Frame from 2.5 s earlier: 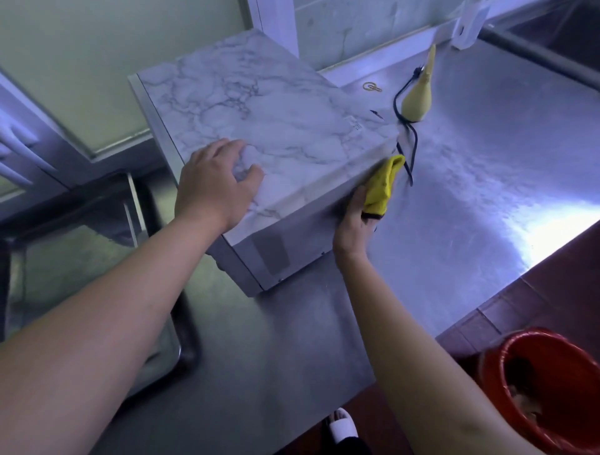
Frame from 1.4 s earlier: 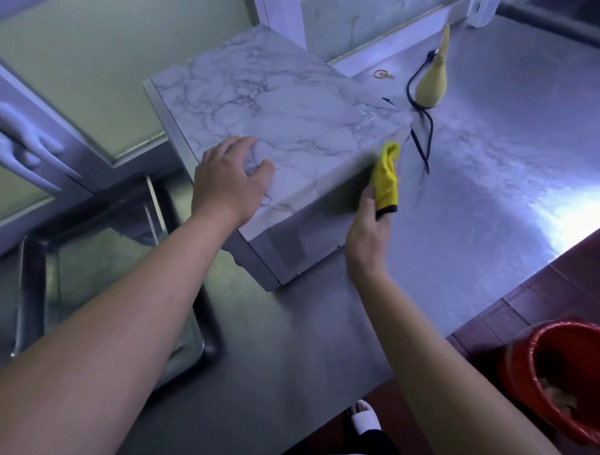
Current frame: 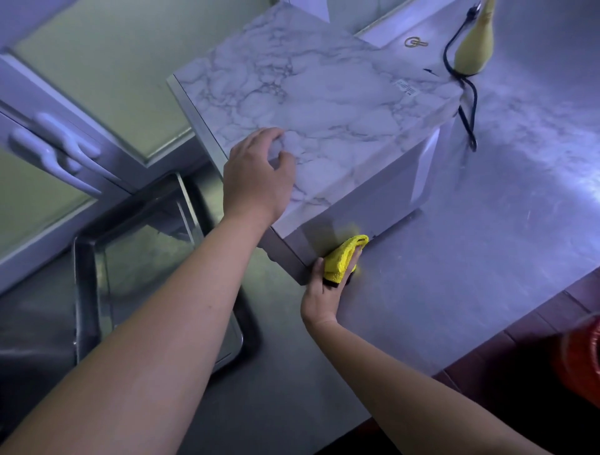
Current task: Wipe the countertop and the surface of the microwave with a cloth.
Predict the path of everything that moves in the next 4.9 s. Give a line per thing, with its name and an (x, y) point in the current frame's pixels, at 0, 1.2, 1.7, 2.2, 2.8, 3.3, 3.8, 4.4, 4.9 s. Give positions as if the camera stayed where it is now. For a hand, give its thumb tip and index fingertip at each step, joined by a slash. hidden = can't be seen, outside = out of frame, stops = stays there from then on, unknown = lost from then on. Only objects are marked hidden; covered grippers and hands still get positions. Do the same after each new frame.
yellow cloth with black trim: (343, 260) (542, 239) (541, 247) stops
black power cord with plug: (472, 94) (472, 94) (472, 94) (472, 94) (474, 118) (487, 107) (501, 46) (399, 84) (400, 87)
left hand: (280, 149)/(281, 128) (282, 151)/(281, 132) (285, 150)/(279, 135) (365, 118)/(329, 102) (393, 72)/(351, 67) (390, 71)/(351, 68) (296, 167)/(245, 178) (279, 166)/(255, 178) (272, 167)/(262, 173)
right hand: (320, 255)/(357, 242) (588, 224)/outside (493, 226)/(483, 228) (499, 152)/(501, 155) (485, 99)/(489, 99) (462, 90)/(465, 83) outside (278, 19)/outside (267, 13)/(272, 12)

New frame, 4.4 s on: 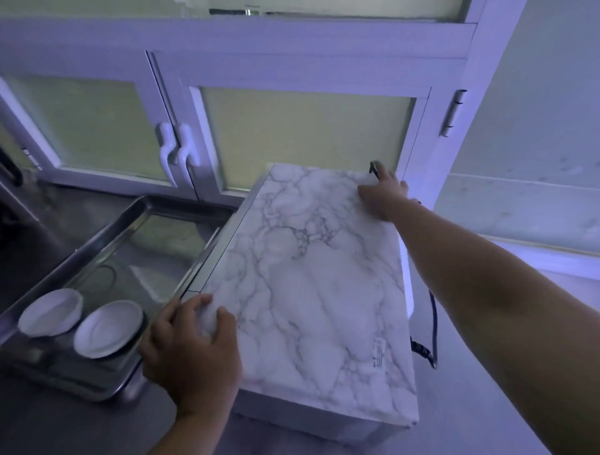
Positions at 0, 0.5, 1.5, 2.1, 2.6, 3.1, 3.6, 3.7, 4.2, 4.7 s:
microwave with marble-patterned top: (309, 296) (310, 299) (337, 361) (312, 386) (310, 374) (332, 331) (335, 305) (336, 304) (321, 304) (321, 304)
black power cord with plug: (434, 314) (439, 315) outside (398, 369) (315, 357) (292, 297) (284, 257) (284, 254) (233, 339) (67, 413)
left hand: (220, 314)/(208, 300) (215, 311)/(216, 301) (210, 279)/(222, 271) (192, 424)/(172, 341) outside/(172, 402) (182, 349)/(188, 305) (182, 279)/(188, 257) (183, 275)/(197, 257) (179, 392)/(187, 410) outside
right hand: (367, 190)/(372, 164) (367, 178)/(379, 176) (515, 349)/(549, 332) (336, 440)/(356, 374) outside/(292, 380) (242, 351)/(267, 321) (227, 289)/(257, 284) (225, 289)/(257, 278) (198, 422)/(189, 388) outside

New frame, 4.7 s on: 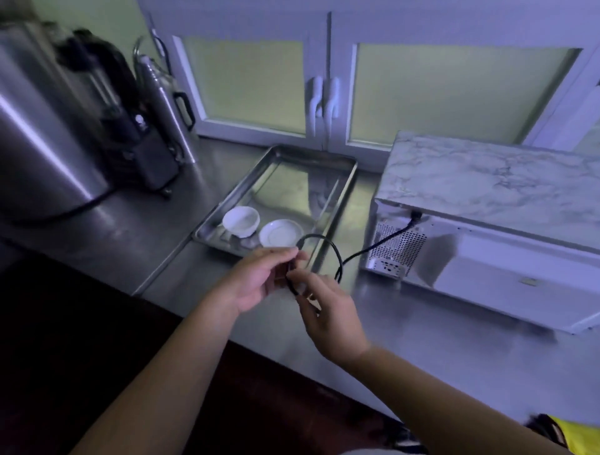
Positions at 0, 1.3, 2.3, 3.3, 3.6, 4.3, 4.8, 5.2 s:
yellow cloth with black trim: (569, 436) (569, 436) (569, 436) outside outside outside outside outside
black power cord with plug: (336, 255) (273, 259) (313, 275) stops
left hand: (295, 250)/(308, 257) (186, 238)/(188, 231) (462, 374)/(470, 377) outside outside outside outside (599, 225)/(594, 206)
right hand: (304, 296)/(289, 277) (374, 333)/(364, 317) (596, 431)/outside outside outside outside outside outside

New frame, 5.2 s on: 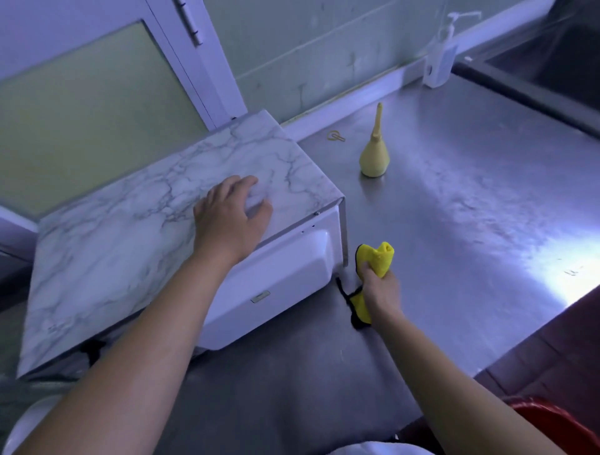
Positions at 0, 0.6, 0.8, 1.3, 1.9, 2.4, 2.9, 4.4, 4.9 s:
yellow cloth with black trim: (369, 277) (322, 233) (296, 254) (338, 383) (289, 250) (308, 265) (314, 289) (258, 302) (277, 317)
left hand: (264, 200)/(254, 180) (218, 222)/(216, 198) (220, 218)/(215, 197) (218, 219)/(217, 201) (221, 217)/(215, 192) (218, 219)/(214, 194) stops
right hand: (370, 259)/(363, 276) (288, 249)/(326, 221) (262, 285)/(290, 236) (358, 345)/(337, 355) (256, 259)/(274, 219) (291, 276)/(313, 247) (338, 273)/(327, 266) (237, 317)/(257, 284) (290, 303)/(284, 297)

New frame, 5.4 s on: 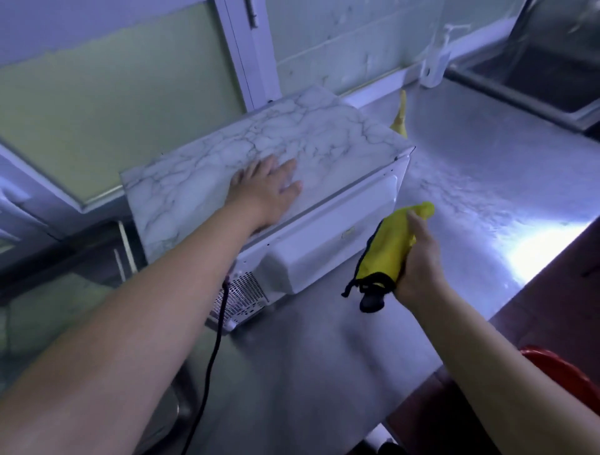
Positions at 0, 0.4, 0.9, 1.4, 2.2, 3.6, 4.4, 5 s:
yellow cloth with black trim: (386, 251) (344, 206) (284, 269) (288, 319) (280, 292) (337, 345) (339, 375) (313, 420)
left hand: (299, 180)/(291, 157) (262, 193)/(251, 169) (261, 193)/(251, 168) (262, 192)/(253, 170) (262, 191)/(252, 168) (246, 195)/(245, 177) (375, 405)/(309, 327) (343, 421)/(279, 337)
right hand: (409, 210)/(384, 219) (316, 203)/(360, 189) (259, 276)/(289, 251) (299, 302)/(291, 301) (261, 302)/(269, 276) (327, 331)/(332, 344) (346, 385)/(337, 359) (319, 408)/(293, 391)

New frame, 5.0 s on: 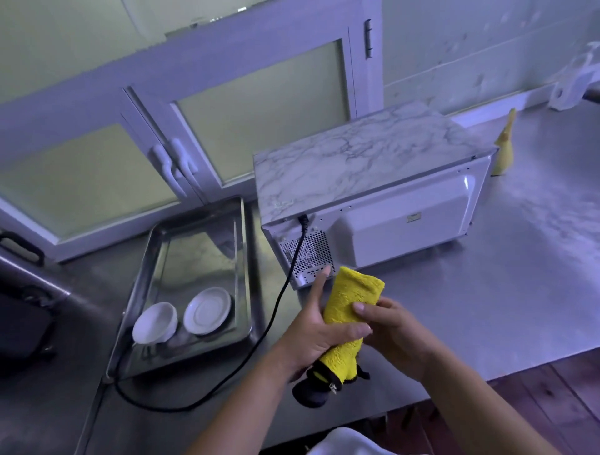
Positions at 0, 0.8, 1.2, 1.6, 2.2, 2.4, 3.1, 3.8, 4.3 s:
yellow cloth with black trim: (345, 326) (362, 350) (324, 367) (317, 233) (324, 264) (316, 231) (308, 306) (310, 285) (307, 262)
left hand: (367, 331)/(333, 270) (308, 193)/(304, 175) stops
right hand: (350, 310)/(334, 304) (377, 333)/(375, 332) (330, 351)/(340, 335) (311, 238)/(331, 220) (320, 273)/(336, 249) (317, 241)/(328, 220) (306, 297)/(311, 281) (309, 294)/(311, 277) (305, 277)/(311, 253)

